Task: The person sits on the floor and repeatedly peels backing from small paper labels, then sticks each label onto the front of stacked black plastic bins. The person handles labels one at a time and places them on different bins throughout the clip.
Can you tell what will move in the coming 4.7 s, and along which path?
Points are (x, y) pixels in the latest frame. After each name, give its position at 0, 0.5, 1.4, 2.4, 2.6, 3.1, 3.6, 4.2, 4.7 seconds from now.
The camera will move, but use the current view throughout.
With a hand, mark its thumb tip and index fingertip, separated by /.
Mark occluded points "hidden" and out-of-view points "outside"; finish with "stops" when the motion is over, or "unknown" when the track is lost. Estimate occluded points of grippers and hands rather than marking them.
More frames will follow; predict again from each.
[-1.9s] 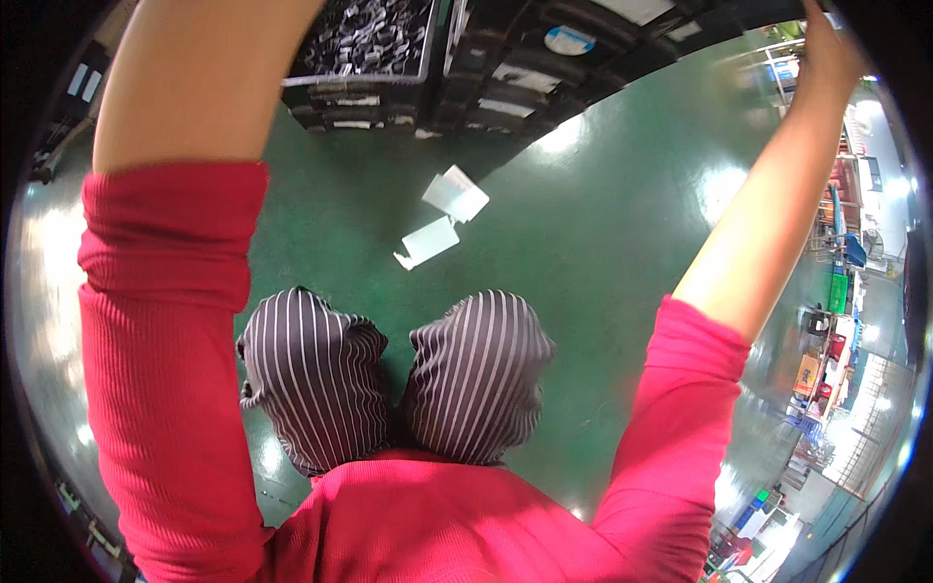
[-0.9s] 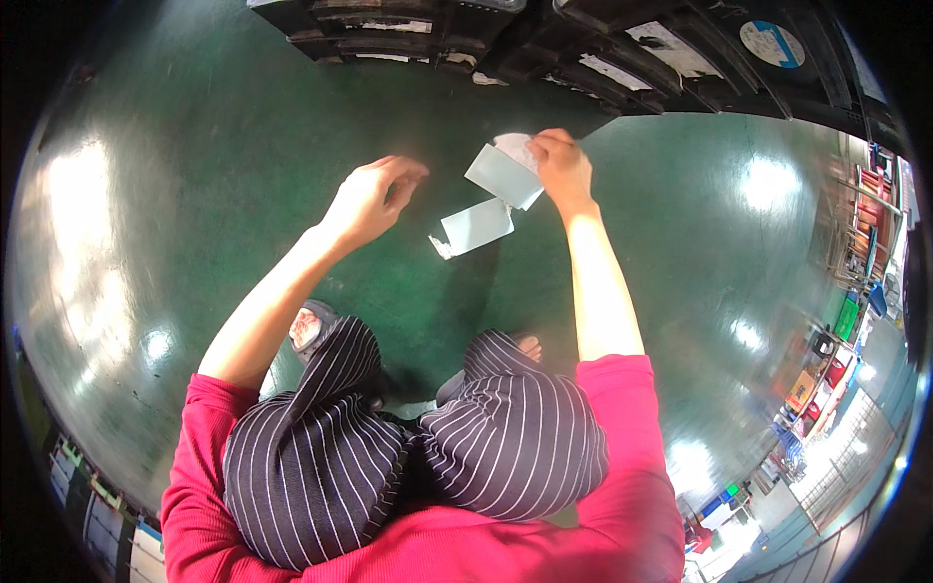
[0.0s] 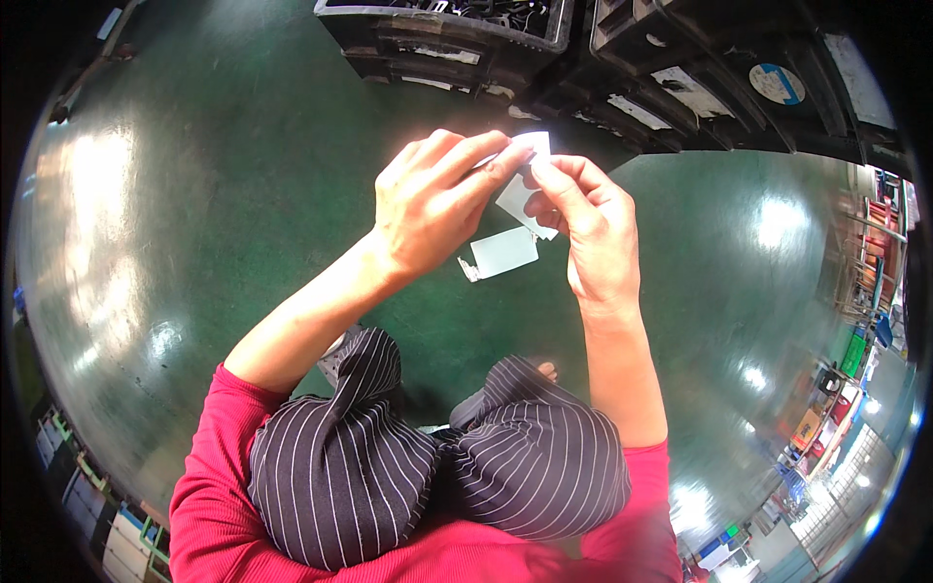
white handwritten label: (532, 149) (543, 172) (529, 191) (531, 190) (548, 179) (547, 179) (547, 190) stops
left hand: (483, 171)/(526, 147) (515, 184)/(519, 170) (516, 183)/(521, 184) (516, 195)/(527, 172) (515, 197)/(531, 177) (517, 203)/(532, 184) (518, 201)/(521, 186) stops
right hand: (542, 162)/(532, 167) (538, 186)/(528, 181) (533, 196)/(526, 185) (540, 193)/(532, 183) (541, 190)/(534, 183) (542, 198)/(535, 190) (535, 207)/(531, 195) stops

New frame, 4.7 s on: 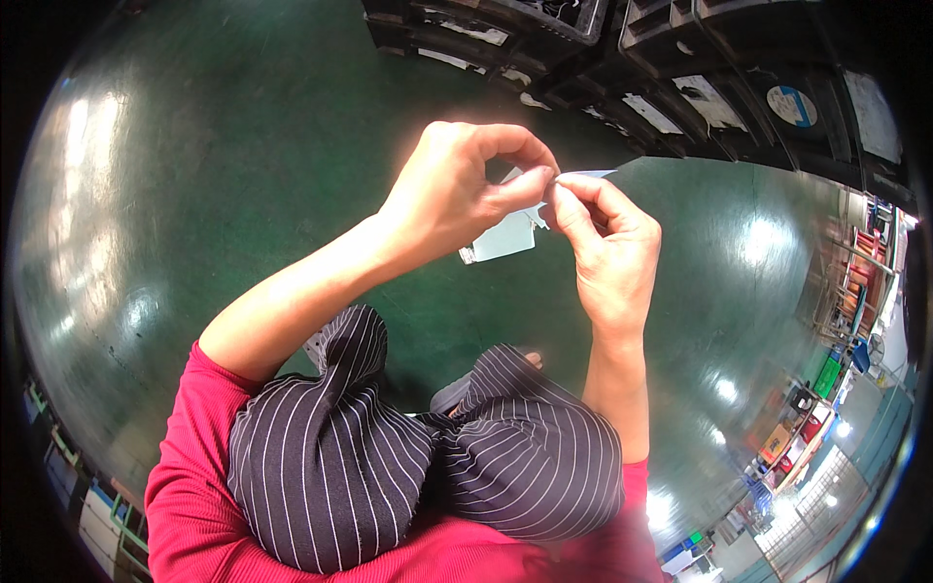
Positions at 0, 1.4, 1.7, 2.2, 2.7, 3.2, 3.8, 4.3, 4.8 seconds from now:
white handwritten label: (577, 175) (562, 184) (565, 184) (575, 179) (498, 138) (462, 97) (598, 23) hidden hidden
pale blue backing sheet: hidden hidden hidden hidden (526, 167) (509, 229) (520, 238) stops
left hand: (545, 177)/(544, 168) (552, 182)/(552, 173) (550, 192)/(552, 180) (540, 186)/(547, 170) (479, 106)/(482, 118) (432, 76)/(439, 84) (521, 102)/(543, 44) unknown
right hand: (555, 190)/(551, 179) (560, 194)/(558, 185) (563, 196)/(561, 186) (555, 197)/(551, 191) (543, 200)/(537, 204) (548, 233)/(557, 224) (630, 69)/(627, 86) (891, 274)/(886, 274) unknown

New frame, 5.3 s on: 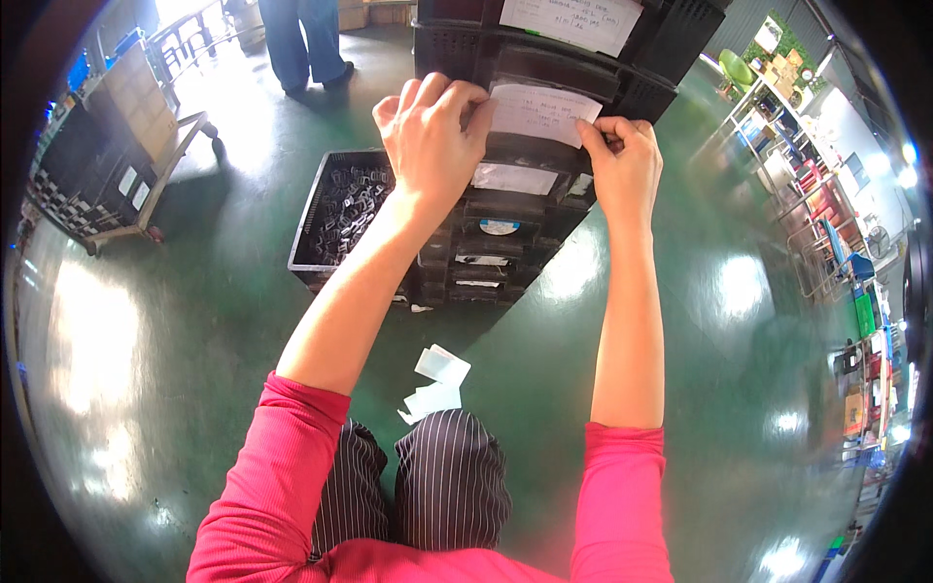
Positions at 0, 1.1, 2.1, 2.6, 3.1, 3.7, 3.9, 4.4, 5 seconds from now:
white handwritten label: (452, 357) (452, 357) (452, 357) (452, 357) (452, 357) (446, 365) (446, 370) (450, 356) (389, 341)
pale blue backing sheet: (440, 367) (440, 367) (440, 367) (440, 367) (440, 367) (426, 379) (424, 381) (422, 375) hidden
left hand: (488, 104)/(478, 100) (487, 97)/(478, 93) (495, 98)/(404, 8) (485, 107)/(441, 6) (411, 343)/(415, 322) (405, 383)/(412, 376) (403, 384)/(410, 377) (412, 377)/(420, 357) (394, 349)/(399, 330)
right hand: (582, 127)/(592, 131) (582, 122)/(592, 128) (544, 119)/(682, 102) (597, 127)/(693, 85) (474, 362)/(476, 353) (449, 370)/(457, 362) (452, 364)/(459, 359) (463, 346)/(470, 332) (396, 350)/(401, 351)

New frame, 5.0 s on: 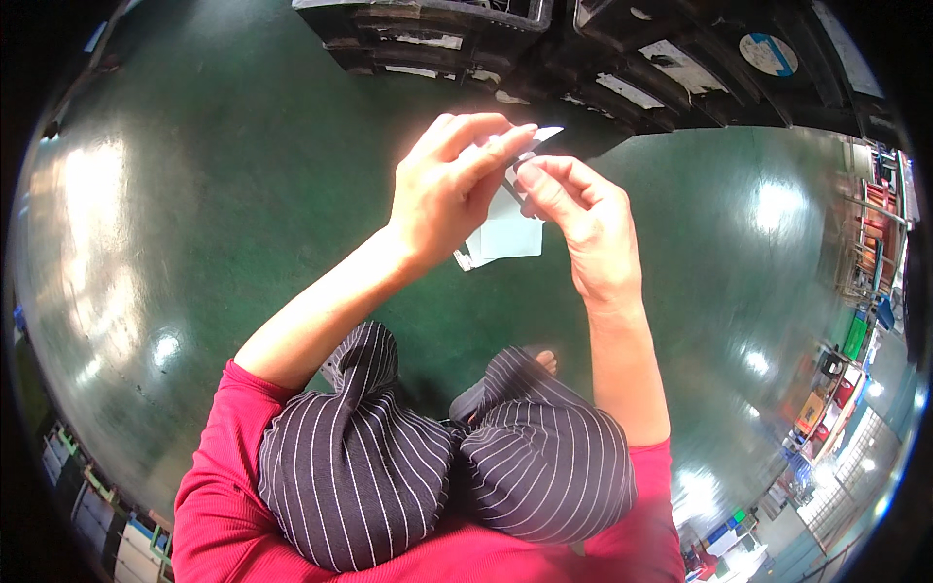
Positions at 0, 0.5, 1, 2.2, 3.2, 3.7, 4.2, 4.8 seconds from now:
white handwritten label: (528, 154) (524, 169) (512, 186) (530, 170) (539, 170) (539, 170) (540, 176) (544, 177)
left hand: (499, 163)/(529, 132) (517, 174)/(522, 159) (522, 172)/(527, 165) (526, 178)/(528, 164) (533, 180)/(533, 165) (527, 183)/(534, 165) (533, 183)/(536, 173) (538, 189)/(540, 178)
right hand: (525, 173)/(521, 172) (538, 170)/(532, 168) (537, 176)/(532, 171) (543, 186)/(543, 178) (549, 187)/(550, 181) (553, 188)/(553, 182) (554, 190)/(554, 184) (557, 192)/(560, 188)

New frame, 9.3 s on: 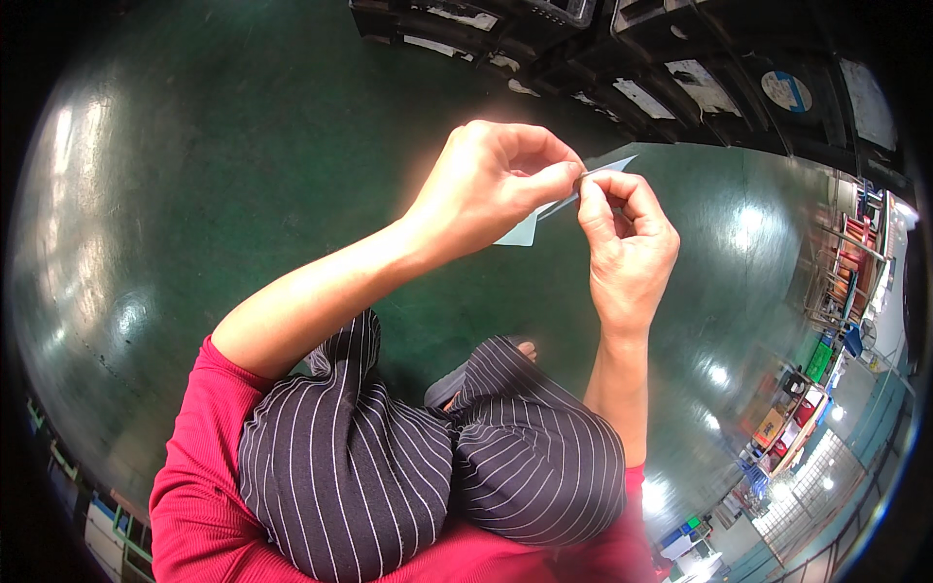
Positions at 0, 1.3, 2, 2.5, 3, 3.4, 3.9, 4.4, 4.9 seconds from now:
white handwritten label: (588, 178) (605, 171) (594, 174) (583, 172) (487, 124) (530, 70) (704, 68) (822, 127) (855, 158)
left hand: (573, 175)/(569, 170) (585, 191)/(588, 177) (578, 180)/(577, 173) (562, 166)/(559, 165) (460, 82)/(463, 91) (495, 61)/(493, 59) (639, 113)/(662, 32) (800, 50)/(781, 29) (837, 92)/(812, 48)
right hand: (580, 191)/(585, 184) (595, 183)/(596, 185) (588, 187)/(589, 184) (578, 183)/(578, 182) (532, 216)/(528, 221) (565, 109)/(556, 123) (720, 127)/(714, 132) (833, 202)/(827, 201) (859, 227)/(850, 223)

